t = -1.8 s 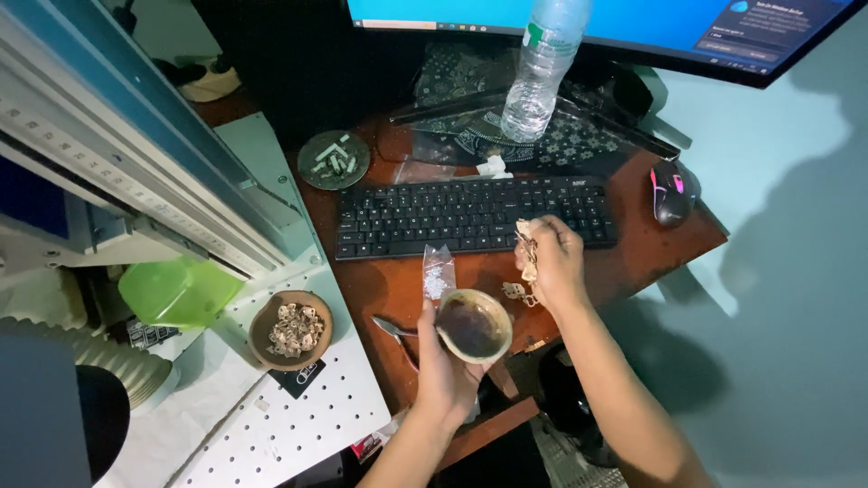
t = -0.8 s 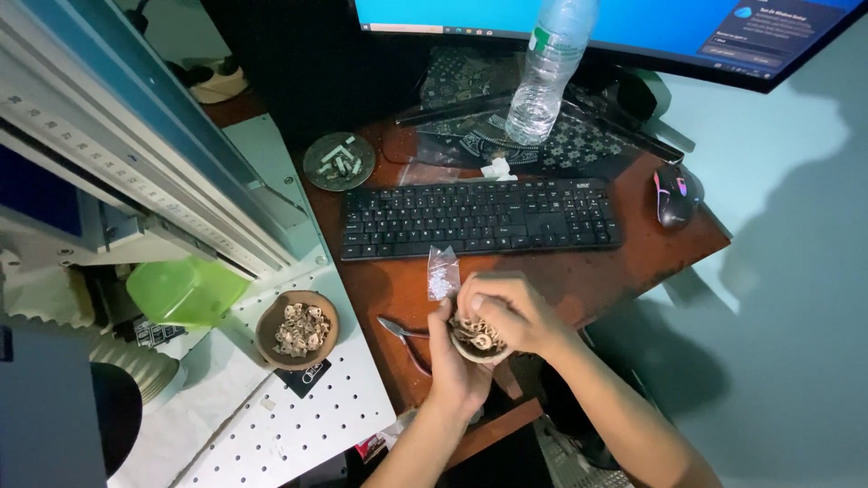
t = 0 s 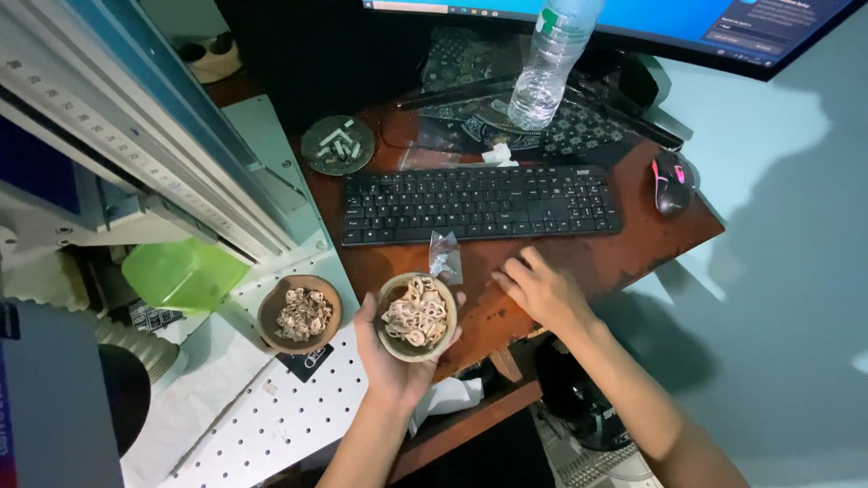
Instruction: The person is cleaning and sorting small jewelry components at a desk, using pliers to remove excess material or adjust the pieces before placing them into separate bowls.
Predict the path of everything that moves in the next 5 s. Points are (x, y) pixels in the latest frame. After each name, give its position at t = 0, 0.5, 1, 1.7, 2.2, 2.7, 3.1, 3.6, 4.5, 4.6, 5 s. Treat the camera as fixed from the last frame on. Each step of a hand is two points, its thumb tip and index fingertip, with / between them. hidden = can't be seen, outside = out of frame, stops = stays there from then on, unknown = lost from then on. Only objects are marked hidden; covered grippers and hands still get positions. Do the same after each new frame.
pale green-beige bowl: (415, 317) (430, 324) (429, 322) (426, 322) (424, 323) (424, 325) (424, 327) (428, 326) (282, 438) (285, 440) (294, 421)
handful of rose-gold jewelry components: (415, 314) (430, 320) (429, 320) (425, 320) (422, 322) (423, 322) (423, 324) (426, 325) (281, 435) (284, 436) (292, 419)
small rose-gold jewelry piece: hidden hidden hidden (520, 292) (512, 298) (512, 297) (520, 300) (453, 326) hidden hidden hidden
left hand: (370, 296)/(426, 278) (389, 298)/(443, 283) (390, 297)/(444, 285) (384, 300)/(436, 286) (382, 303)/(431, 287) (383, 305)/(430, 289) (383, 307)/(426, 291) (386, 308)/(430, 292) outside/(219, 409) outside/(223, 421) (326, 466)/(254, 392)
right hand: (498, 280)/(514, 276) (501, 280)/(521, 288) (489, 251)/(510, 279) (495, 268)/(514, 255) (517, 306)/(516, 296) (518, 305)/(519, 295) (524, 315)/(528, 302) (462, 323)/(461, 314) (315, 433)/(303, 392) (309, 431)/(300, 394) (319, 419)/(310, 379)

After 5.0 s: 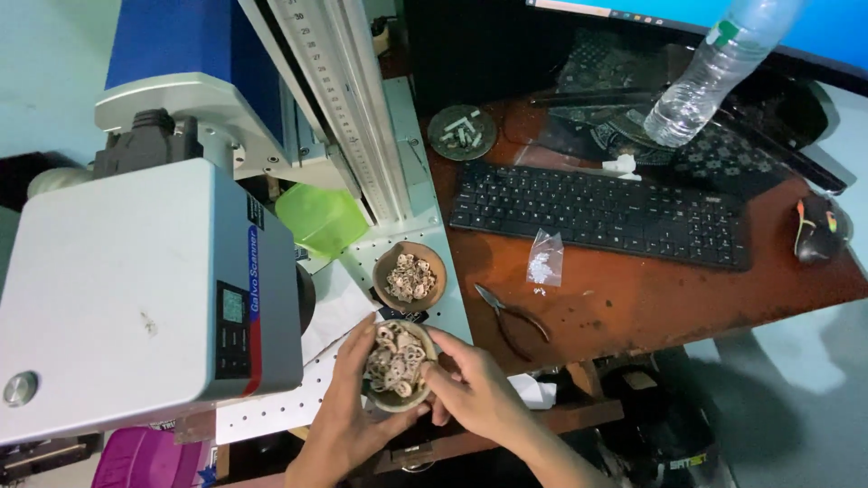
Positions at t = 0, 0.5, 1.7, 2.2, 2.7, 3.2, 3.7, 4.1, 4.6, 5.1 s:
pale green-beige bowl: (396, 365) (311, 339) (395, 261) (403, 255) (407, 253) (398, 253) stops
brown clay bowl: (410, 277) (410, 277) (453, 347) (461, 335) (454, 314) stops
handful of rose-gold jewelry components: (395, 362) (309, 338) (398, 261) (406, 256) (410, 254) (399, 253) stops
left hand: (418, 411)/(376, 327) (300, 349)/(297, 329) (423, 288)/(389, 247) (425, 286)/(405, 236) (422, 281)/(411, 227) (442, 355)/(446, 330) (438, 322)/(448, 314) (436, 324)/(445, 317) (446, 331)/(450, 319) (434, 318)/(438, 311)
right hand: (422, 368)/(413, 332) (408, 336)/(448, 251) (438, 397)/(463, 304) (432, 386)/(464, 296) (448, 403)/(474, 288) (499, 383)/(506, 348) (472, 352)/(464, 338) (550, 318)/(546, 303) (536, 297)/(537, 289) (550, 291)/(552, 286)

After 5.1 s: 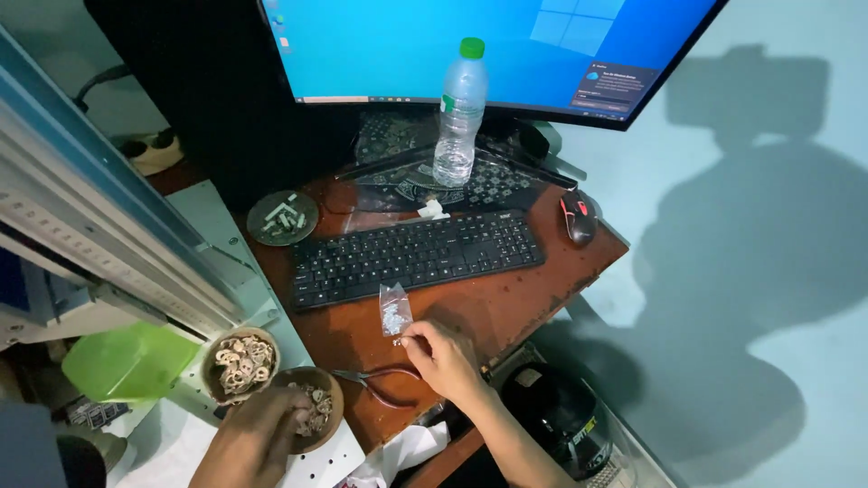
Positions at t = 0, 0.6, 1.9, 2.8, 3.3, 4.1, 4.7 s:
left hand: (301, 416)/(305, 406) (401, 408)/(410, 389) (424, 422)/(425, 410) (394, 411)/(402, 385) (400, 412)/(402, 405) (385, 409)/(391, 417) (391, 411)/(401, 411)
right hand: (407, 341)/(408, 335) (408, 344)/(407, 335) (433, 461)/(456, 479) (426, 386)/(426, 355) (428, 397)/(432, 377) (417, 419)/(428, 394) (424, 423)/(436, 371)

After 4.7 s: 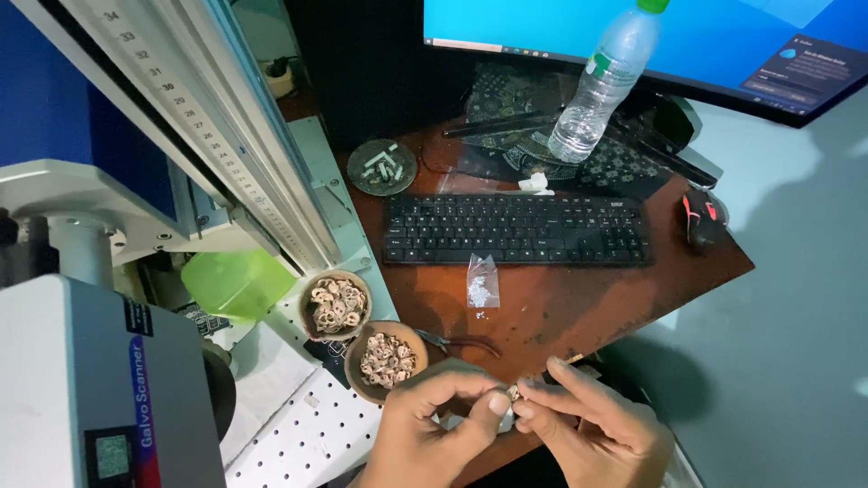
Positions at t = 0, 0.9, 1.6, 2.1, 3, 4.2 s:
small rose-gold jewelry piece: (513, 393) (516, 389) (522, 401) (524, 406) (527, 420) (523, 452)
left hand: (502, 395)/(507, 396) (516, 399)/(522, 390) (525, 416)/(530, 409) (524, 418)/(530, 406) (516, 429)/(534, 424) (521, 463)/(536, 439)
right hand: (523, 411)/(545, 360) (523, 406)/(541, 362) (547, 430)/(536, 383) (563, 458)/(554, 388) (541, 450)/(540, 384) (530, 452)/(523, 384)

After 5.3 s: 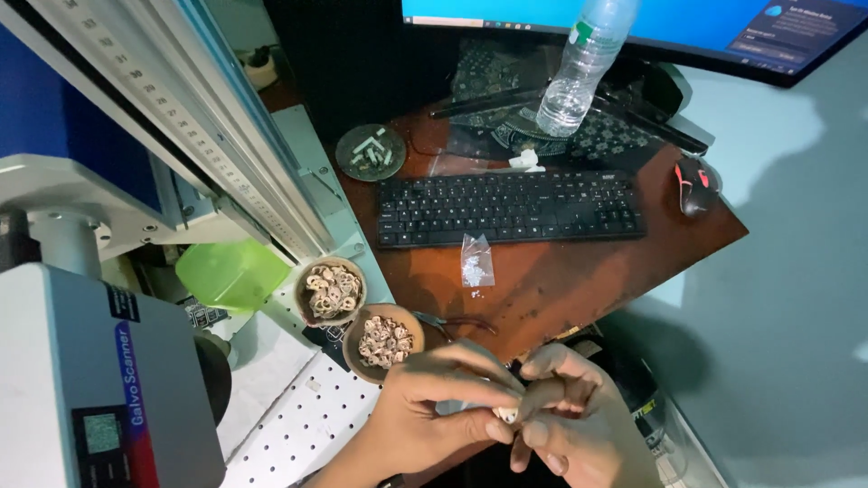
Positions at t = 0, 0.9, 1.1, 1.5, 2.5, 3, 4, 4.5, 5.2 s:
small rose-gold jewelry piece: (506, 413) (433, 330) (432, 334) (484, 355) (535, 398) (542, 400) (522, 408) (535, 417) (532, 432)
red-handled pliers: (448, 324) (439, 318) (441, 324) (554, 344) (593, 371) (594, 360) (567, 366) (595, 434) (593, 439)
left hand: (506, 421)/(516, 395) (441, 345)/(435, 312) (438, 349)/(433, 319) (483, 368)/(489, 332) (535, 409)/(545, 376) (545, 413)/(553, 378) (517, 392)/(512, 411) (529, 400)/(535, 419) (531, 413)/(529, 437)
right hand: (527, 418)/(524, 373) (464, 358)/(467, 332) (465, 351)/(466, 333) (562, 344)/(547, 374) (562, 388)/(542, 400) (548, 389)/(544, 396) (566, 373)/(543, 407) (598, 435)/(615, 458) (595, 440)/(619, 453)

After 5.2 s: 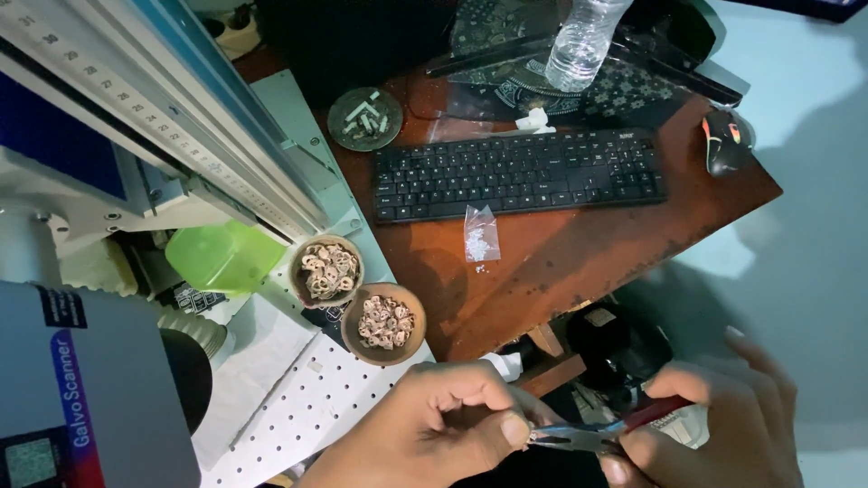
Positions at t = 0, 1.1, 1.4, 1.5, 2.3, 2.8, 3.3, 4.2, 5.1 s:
small rose-gold jewelry piece: (529, 436) (526, 448) (528, 458) (528, 461) (535, 410) (541, 421) (539, 427) (542, 438) (536, 441)
red-handled pliers: (599, 438) (601, 442) (603, 448) (603, 452) (607, 416) (607, 428) (606, 428) (611, 439) (603, 435)
left hand: (528, 416)/(526, 442) (529, 430)/(523, 452) (524, 434)/(531, 450) (523, 435)/(539, 449) (524, 413)/(520, 420) (532, 422)/(538, 419) (536, 427)/(540, 418) (535, 428)/(538, 436) (538, 436)/(541, 434)
right hand: (602, 437)/(628, 448) (633, 416)/(652, 416) (622, 445)/(647, 447) (635, 441)/(645, 417) (629, 429)/(639, 445) (615, 428)/(631, 448) (619, 427)/(630, 445) (619, 442)/(646, 468) (606, 436)/(638, 452)

